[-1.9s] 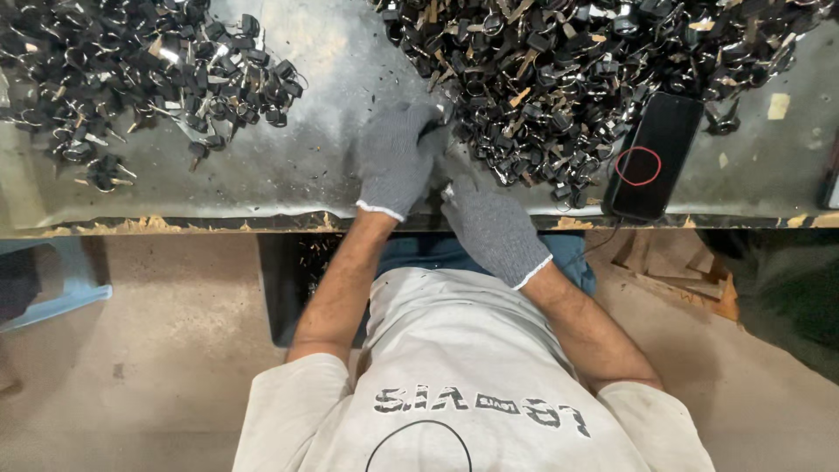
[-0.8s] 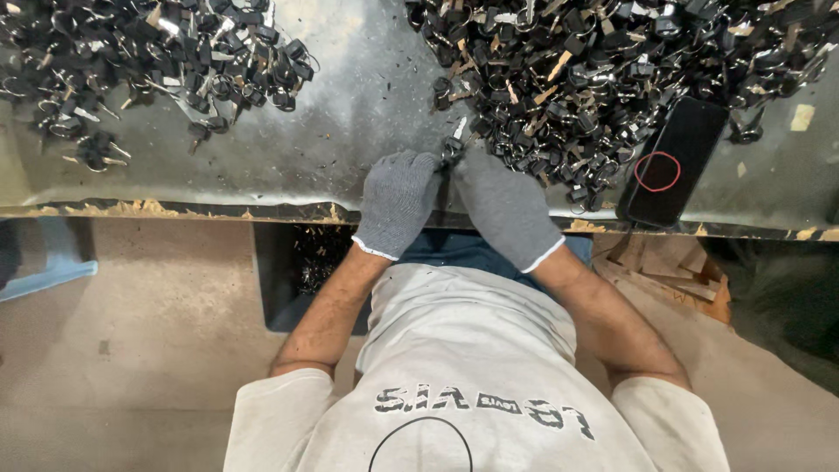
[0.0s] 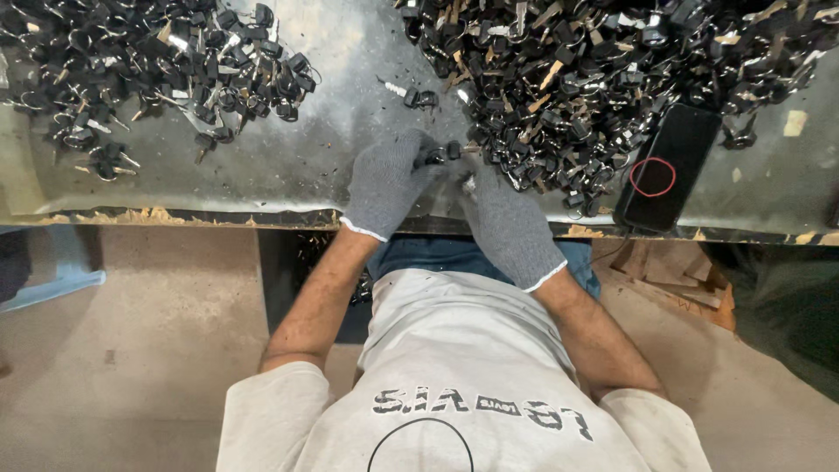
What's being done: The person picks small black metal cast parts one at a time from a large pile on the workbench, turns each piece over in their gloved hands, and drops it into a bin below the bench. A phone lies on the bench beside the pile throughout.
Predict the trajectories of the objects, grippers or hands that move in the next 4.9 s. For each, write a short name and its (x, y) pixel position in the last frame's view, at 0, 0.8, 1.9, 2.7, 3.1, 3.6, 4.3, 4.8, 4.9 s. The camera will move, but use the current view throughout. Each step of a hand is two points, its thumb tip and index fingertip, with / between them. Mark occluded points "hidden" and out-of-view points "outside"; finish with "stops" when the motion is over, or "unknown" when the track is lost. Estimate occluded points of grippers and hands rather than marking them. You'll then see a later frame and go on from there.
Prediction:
black-headed keys on a ring: (446, 153) (445, 158) (438, 151) (340, 114) (306, 95) stops
black-headed keys on a ring: (418, 97) (418, 97) (418, 97) (418, 97) (433, 143) (429, 157) (435, 169) (434, 160) (437, 158)
left hand: (441, 169)/(432, 149) (426, 180)/(430, 164) (425, 184)/(423, 157) (366, 151)/(360, 130) (429, 167)/(420, 145) (420, 176)/(419, 160) (435, 184)/(425, 170) (422, 185)/(420, 174) (420, 186)/(421, 174)
right hand: (464, 201)/(476, 159) (455, 184)/(457, 173) (450, 179)/(467, 152) (437, 196)/(453, 173) (455, 194)/(476, 145) (446, 193)/(457, 145) (456, 201)/(475, 184) (437, 196)/(448, 170) (443, 185)/(456, 183)

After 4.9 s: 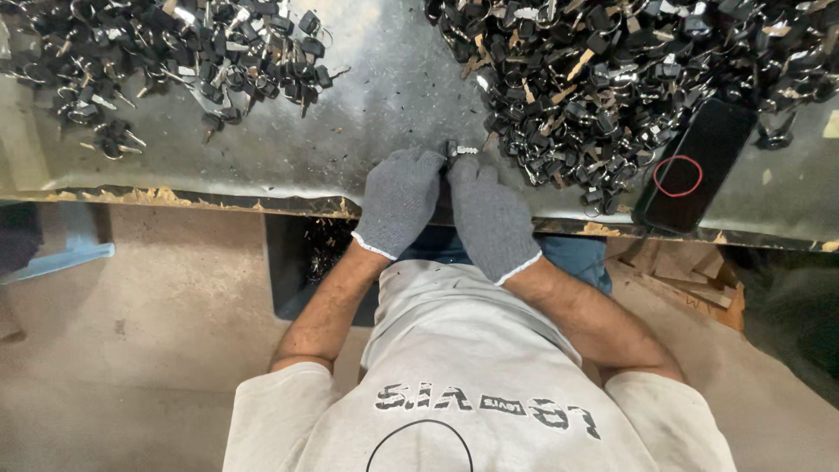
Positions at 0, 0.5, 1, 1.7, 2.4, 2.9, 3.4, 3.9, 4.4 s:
black-headed keys on a ring: (454, 151) (453, 155) (453, 152) (458, 168) (327, 93) stops
black-headed keys on a ring: hidden hidden hidden hidden (479, 129) (469, 146) (460, 147) (461, 150) (466, 182)
left hand: (434, 178)/(436, 165) (439, 177)/(441, 165) (432, 184)/(443, 159) (447, 193)/(440, 192) (461, 153)/(458, 131) (450, 171)/(441, 159) (445, 177)/(447, 162) (445, 177)/(447, 166) (447, 176)/(468, 149)
right hand: (458, 177)/(472, 176) (464, 182)/(476, 171) (462, 187)/(472, 169) (472, 192)/(479, 189) (473, 214)/(490, 191) (471, 211)/(487, 188) (474, 178)/(477, 155) (468, 183)/(482, 144) (467, 229)/(478, 206)

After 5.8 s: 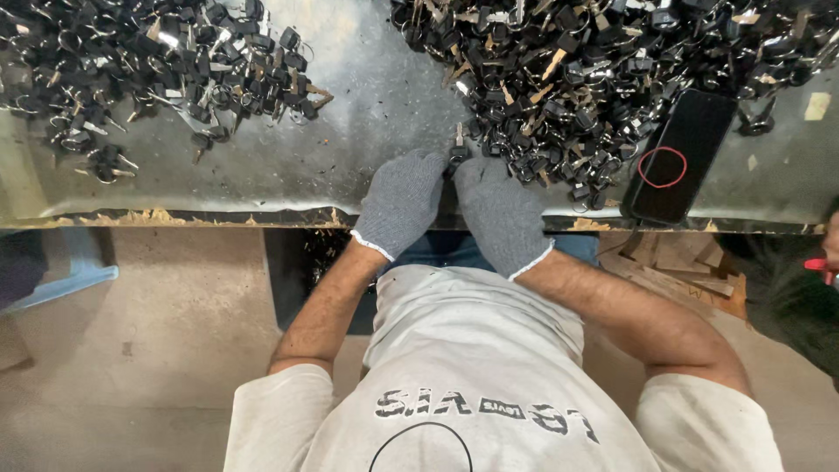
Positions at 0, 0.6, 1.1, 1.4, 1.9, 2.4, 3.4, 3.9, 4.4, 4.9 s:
black-headed keys on a ring: (458, 153) (456, 162) (447, 160) (446, 152) (446, 159) (450, 169) (325, 104) stops
left hand: (438, 178)/(438, 168) (438, 189)/(442, 174) (433, 188)/(434, 151) (434, 187)/(441, 155) (436, 190)/(428, 186) (441, 195)/(434, 196) (464, 142)/(460, 106) (438, 181)/(437, 167) stops
right hand: (479, 172)/(489, 166) (473, 181)/(476, 174) (467, 194)/(474, 149) (452, 196)/(463, 150) (467, 200)/(475, 185) (471, 193)/(482, 188) (472, 201)/(478, 186) (457, 187)/(471, 159) (462, 174)/(475, 173) (462, 188)/(474, 181)

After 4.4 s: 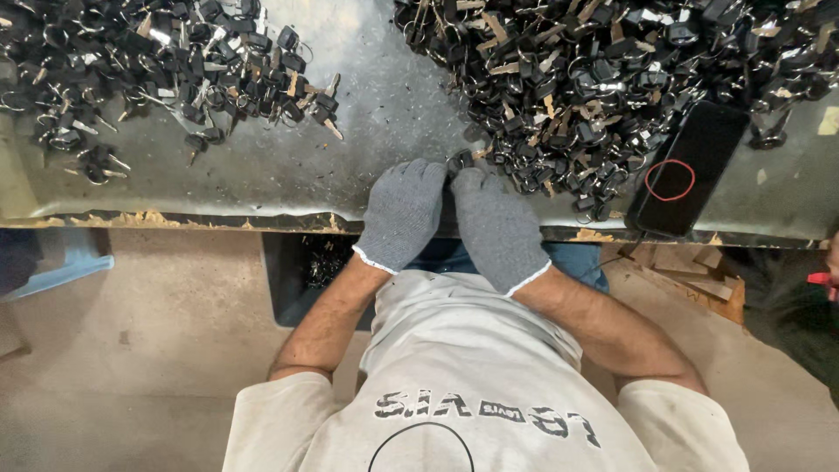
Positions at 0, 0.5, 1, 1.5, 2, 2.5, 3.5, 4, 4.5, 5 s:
black-headed keys on a ring: (460, 161) (452, 172) (451, 166) (458, 163) (453, 184) (454, 183) (449, 181) (450, 180) (461, 212) (452, 169)
left hand: (439, 192)/(441, 178) (436, 195)/(436, 182) (436, 193)/(432, 164) (429, 198)/(440, 171) (431, 199)/(426, 189) (432, 206)/(443, 181) (433, 202)/(434, 187) (443, 208)/(441, 196) (459, 215)/(471, 195) (450, 191)/(443, 173)
right hand: (463, 185)/(476, 185) (463, 200)/(476, 193) (460, 199)/(477, 172) (451, 210)/(459, 194) (464, 213)/(481, 203) (447, 223)/(462, 208) (464, 207)/(479, 199) (461, 205)/(472, 177) (468, 259)/(475, 240) (471, 220)/(484, 195)

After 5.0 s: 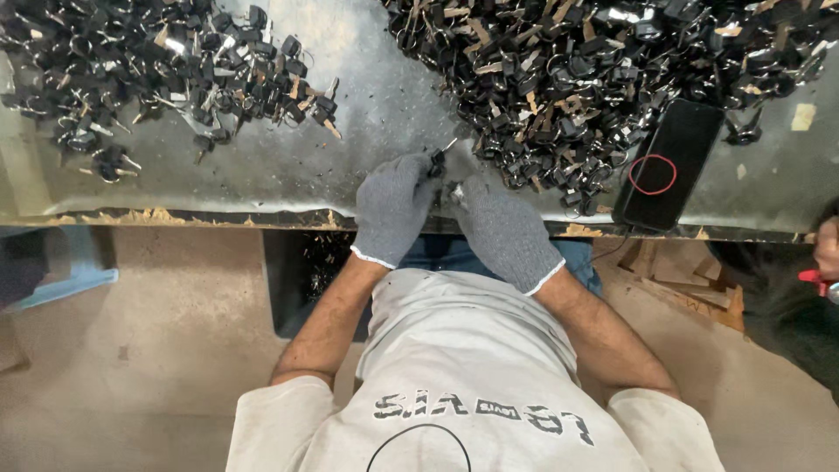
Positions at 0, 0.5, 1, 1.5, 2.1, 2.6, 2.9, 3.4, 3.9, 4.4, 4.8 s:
left hand: (436, 181)/(429, 164) (423, 180)/(423, 160) (424, 183)/(425, 170) (424, 185)/(427, 169) (422, 188)/(423, 160) (433, 199)/(424, 197) (431, 197)/(422, 195) (434, 197)/(424, 195) (429, 186)/(418, 187) (244, 45)/(244, 10) (414, 64)/(425, 32)
right hand: (457, 210)/(470, 187) (449, 199)/(467, 189) (452, 185)/(455, 178) (458, 181)/(459, 164) (441, 179)/(454, 148) (453, 199)/(465, 194) (459, 190)/(463, 176) (460, 195)/(465, 184) (451, 196)/(464, 168) (458, 196)/(471, 156) (459, 200)/(471, 146)

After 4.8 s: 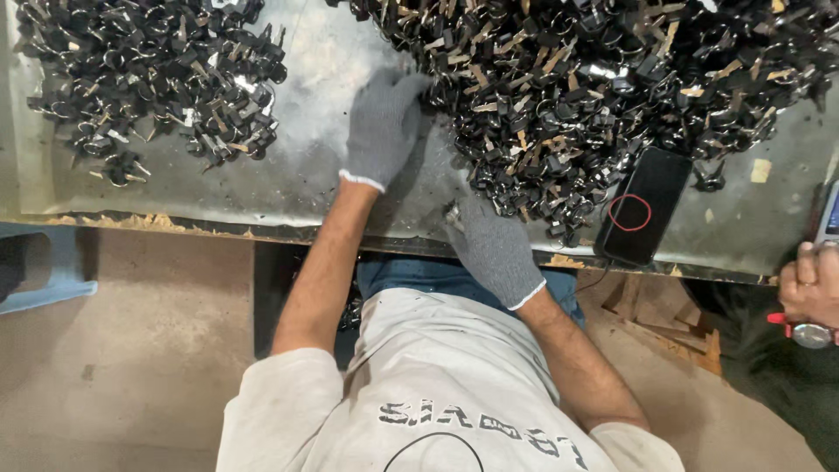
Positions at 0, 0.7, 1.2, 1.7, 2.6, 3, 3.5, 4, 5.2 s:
black-headed keys on a ring: (427, 94) (421, 191) (475, 224) (435, 190) (432, 188) (437, 192) (433, 186) (431, 181) (433, 194)
left hand: (415, 104)/(427, 77) (412, 195)/(420, 179) (460, 229)/(459, 214) (426, 205)/(428, 188) (418, 207)/(423, 193) (423, 208)/(425, 199) (414, 208)/(418, 174) (412, 212)/(415, 181) (429, 219)/(414, 223)
right hand: (449, 229)/(463, 179) (448, 242)/(462, 206) (444, 272)/(455, 260) (439, 218)/(454, 201) (449, 211)/(448, 202) (448, 206)/(452, 203) (444, 217)/(458, 212) (430, 223)/(444, 204) (444, 216)/(458, 176)

